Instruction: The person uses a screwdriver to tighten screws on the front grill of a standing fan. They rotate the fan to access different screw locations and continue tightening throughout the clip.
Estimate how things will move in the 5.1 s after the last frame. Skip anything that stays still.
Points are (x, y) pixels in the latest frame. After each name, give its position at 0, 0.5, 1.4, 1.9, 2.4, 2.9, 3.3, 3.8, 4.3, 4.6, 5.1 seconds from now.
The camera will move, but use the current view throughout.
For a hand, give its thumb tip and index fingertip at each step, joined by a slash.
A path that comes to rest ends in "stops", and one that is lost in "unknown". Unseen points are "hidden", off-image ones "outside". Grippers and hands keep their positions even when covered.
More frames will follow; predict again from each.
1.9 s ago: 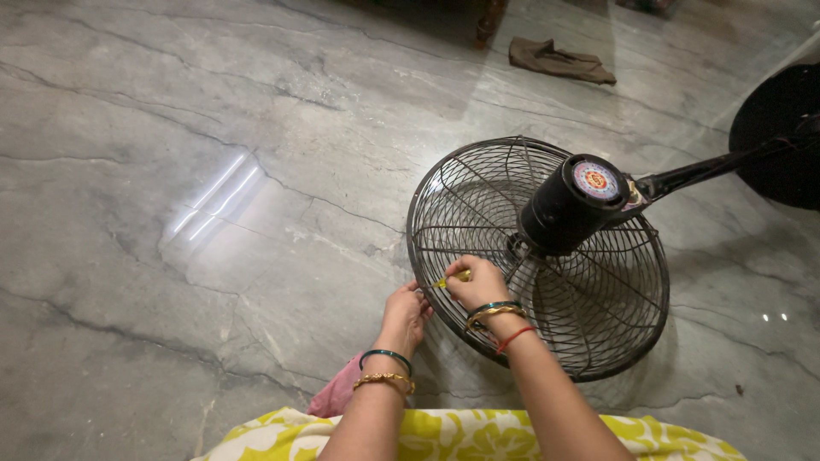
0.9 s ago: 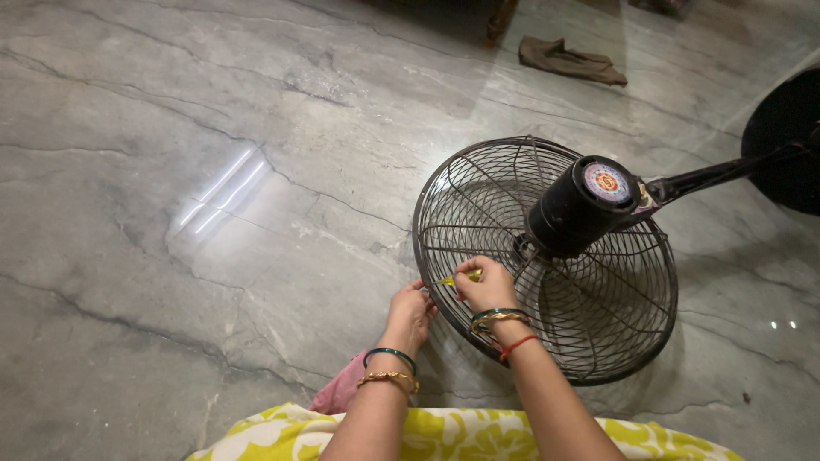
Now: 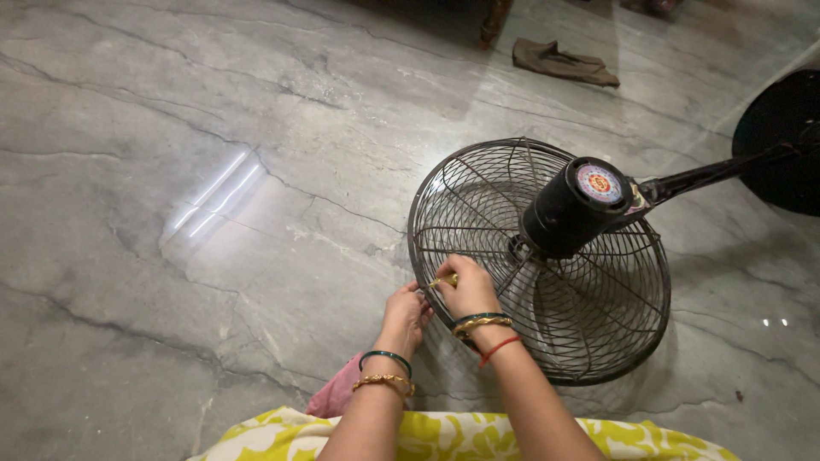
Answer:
right hand: (441, 283)/(445, 273) (446, 281)/(447, 270) (444, 284)/(447, 276) (437, 286)/(440, 274) (444, 284)/(448, 269) (466, 277)/(466, 268) (460, 279)/(459, 269) (460, 278)/(457, 268) (459, 279)/(456, 269) (458, 282)/(455, 270) (433, 266)/(443, 260)

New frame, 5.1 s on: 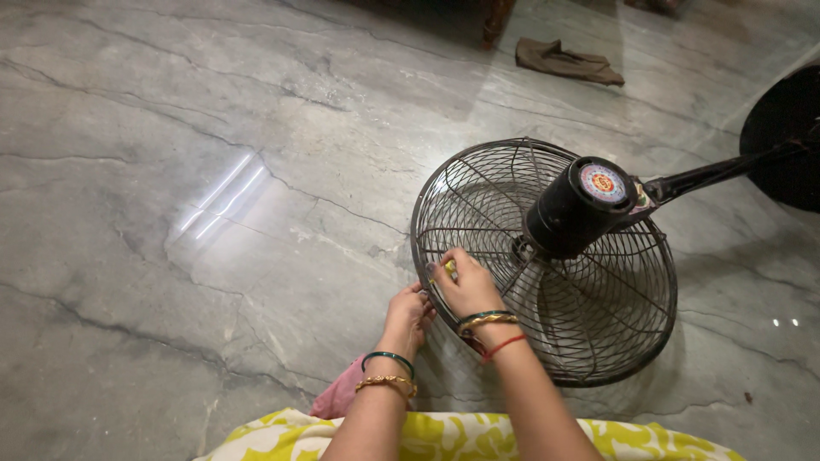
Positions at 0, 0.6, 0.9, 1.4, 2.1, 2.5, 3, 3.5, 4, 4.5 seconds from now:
yellow-handled screwdriver: (448, 268) (443, 268) (447, 267) (454, 278) (463, 280) (475, 269) (473, 278) (471, 278) stops
right hand: (436, 268)/(446, 261) (446, 273)/(450, 257) (447, 273)/(452, 257) (458, 281)/(461, 270) (467, 288)/(470, 272) (475, 271)/(478, 263) (472, 281)/(479, 269) (470, 281)/(478, 269) stops

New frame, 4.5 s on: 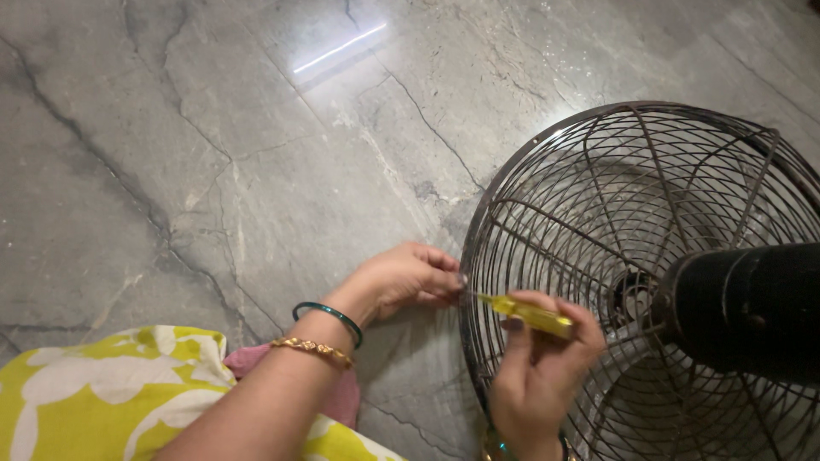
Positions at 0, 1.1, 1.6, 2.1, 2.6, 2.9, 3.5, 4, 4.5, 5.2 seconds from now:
yellow-handled screwdriver: (525, 312) (517, 303) (512, 303) (506, 303) (512, 302) (510, 299) (515, 301) (506, 293) (509, 290) (518, 300)
left hand: (457, 283)/(461, 276) (490, 307)/(523, 272) (501, 309)/(513, 283) (503, 321)/(517, 289) (503, 310)/(507, 288) (503, 322)/(528, 291) (498, 310)/(520, 286) (499, 308)/(523, 292) (493, 299)/(520, 285) (495, 303)/(510, 286)
right hand: (519, 319)/(556, 301) (513, 312)/(542, 290) (515, 313)/(547, 279) (515, 316)/(533, 298) (512, 323)/(546, 302) (523, 319)/(542, 300) (527, 320)/(558, 309) (522, 317)/(538, 301) (523, 310)/(532, 296) (526, 311)/(548, 284)

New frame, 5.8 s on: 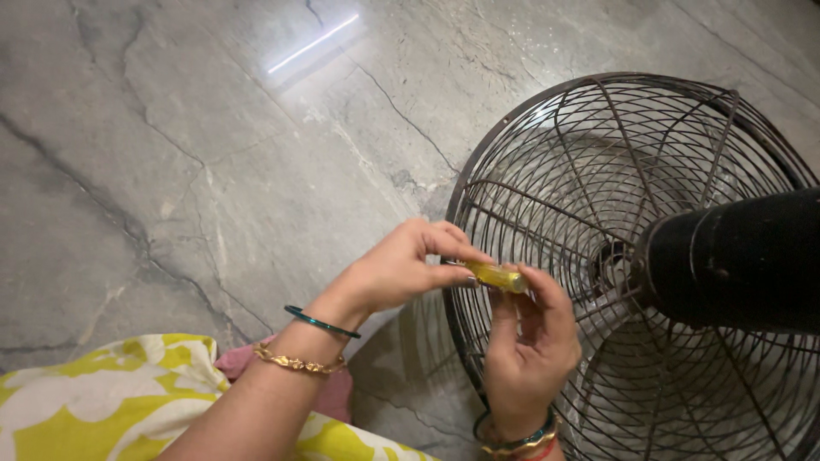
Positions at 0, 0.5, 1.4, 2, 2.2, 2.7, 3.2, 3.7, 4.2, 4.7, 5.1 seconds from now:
yellow-handled screwdriver: (493, 275) (486, 277) (484, 283) (484, 282) (491, 283) (532, 276) (536, 277) (549, 285) (543, 289) (532, 289) (500, 291)
left hand: (467, 282)/(489, 266) (461, 297)/(499, 273) (471, 292)/(484, 269) (470, 294)/(485, 271) (468, 300)/(493, 265) (431, 265)/(445, 260) stops
right hand: (500, 293)/(526, 270) (502, 291)/(519, 260) (489, 296)/(515, 268) (495, 295)/(516, 266) (502, 298)/(531, 276) (567, 281)/(595, 266) (570, 283)/(597, 268) (597, 288)/(610, 275) (595, 285)/(598, 277) (570, 291)/(593, 282) (521, 295)/(539, 283)

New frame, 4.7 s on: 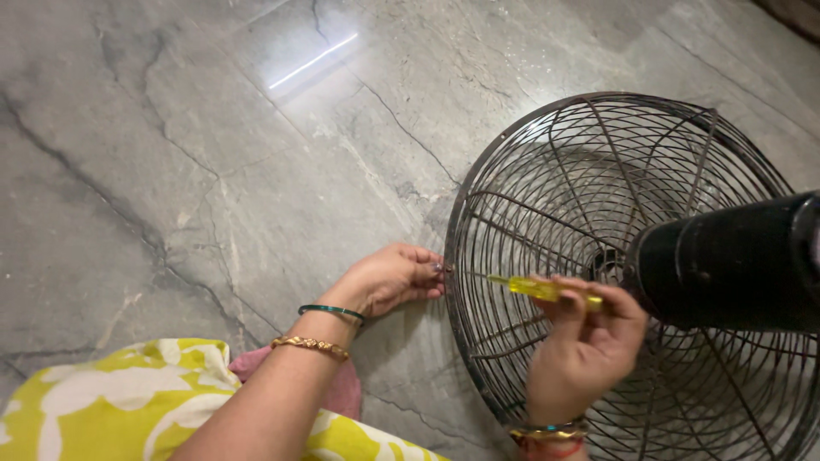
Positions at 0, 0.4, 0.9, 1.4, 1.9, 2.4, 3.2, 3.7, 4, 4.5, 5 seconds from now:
yellow-handled screwdriver: (537, 288) (508, 290) (504, 291) (507, 293) (479, 283) (484, 277) (481, 269) (482, 267) (480, 274) stops
left hand: (439, 270)/(450, 269) (442, 271)/(446, 268) (441, 271)/(443, 266) (443, 272)/(445, 266) (436, 257)/(441, 261) (455, 265)/(475, 234) (470, 279)/(493, 262) (469, 278)/(492, 260) (472, 283)/(496, 257) (474, 292)/(500, 262) (478, 287)/(492, 256)
right hand: (573, 290)/(594, 281) (527, 294)/(544, 282) (523, 294)/(550, 290) (523, 294)/(550, 290) (486, 284)/(504, 269) (495, 284)/(513, 268) (498, 280)/(504, 257) (500, 280)/(500, 262) (497, 280)/(502, 260) (501, 283)/(508, 261) (493, 289)/(503, 256)

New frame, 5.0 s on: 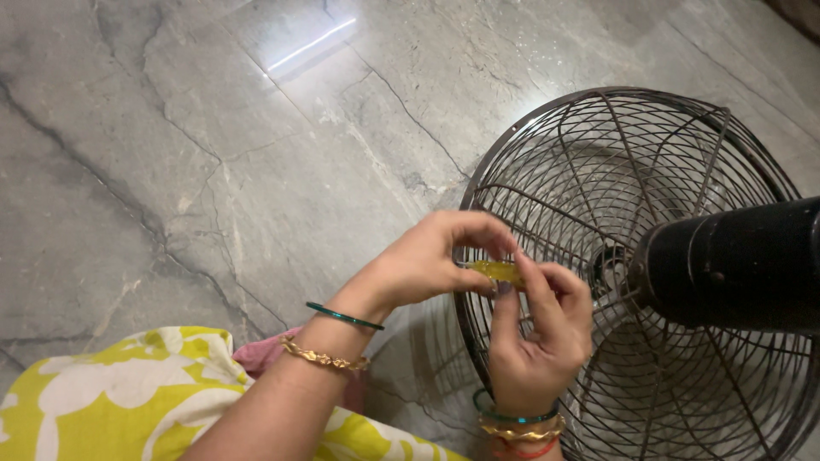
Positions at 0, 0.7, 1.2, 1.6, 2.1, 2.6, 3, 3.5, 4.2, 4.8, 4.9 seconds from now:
yellow-handled screwdriver: (495, 270) (491, 273) (578, 344) hidden hidden hidden hidden hidden hidden hidden hidden
left hand: (494, 285)/(510, 254) (486, 285)/(488, 256) (440, 258)/(456, 255) (446, 258)/(455, 259) (449, 254)/(455, 254) (451, 259)/(458, 249) (451, 256)/(461, 252) (450, 258)/(461, 261) stops
right hand: (512, 288)/(525, 255) (511, 281)/(525, 262) (630, 291)/(608, 288) (470, 279)/(471, 264) (449, 268)/(447, 265) (446, 263)/(445, 259) (448, 261)/(441, 256) (446, 262)/(443, 268) (453, 258)/(452, 262) stops

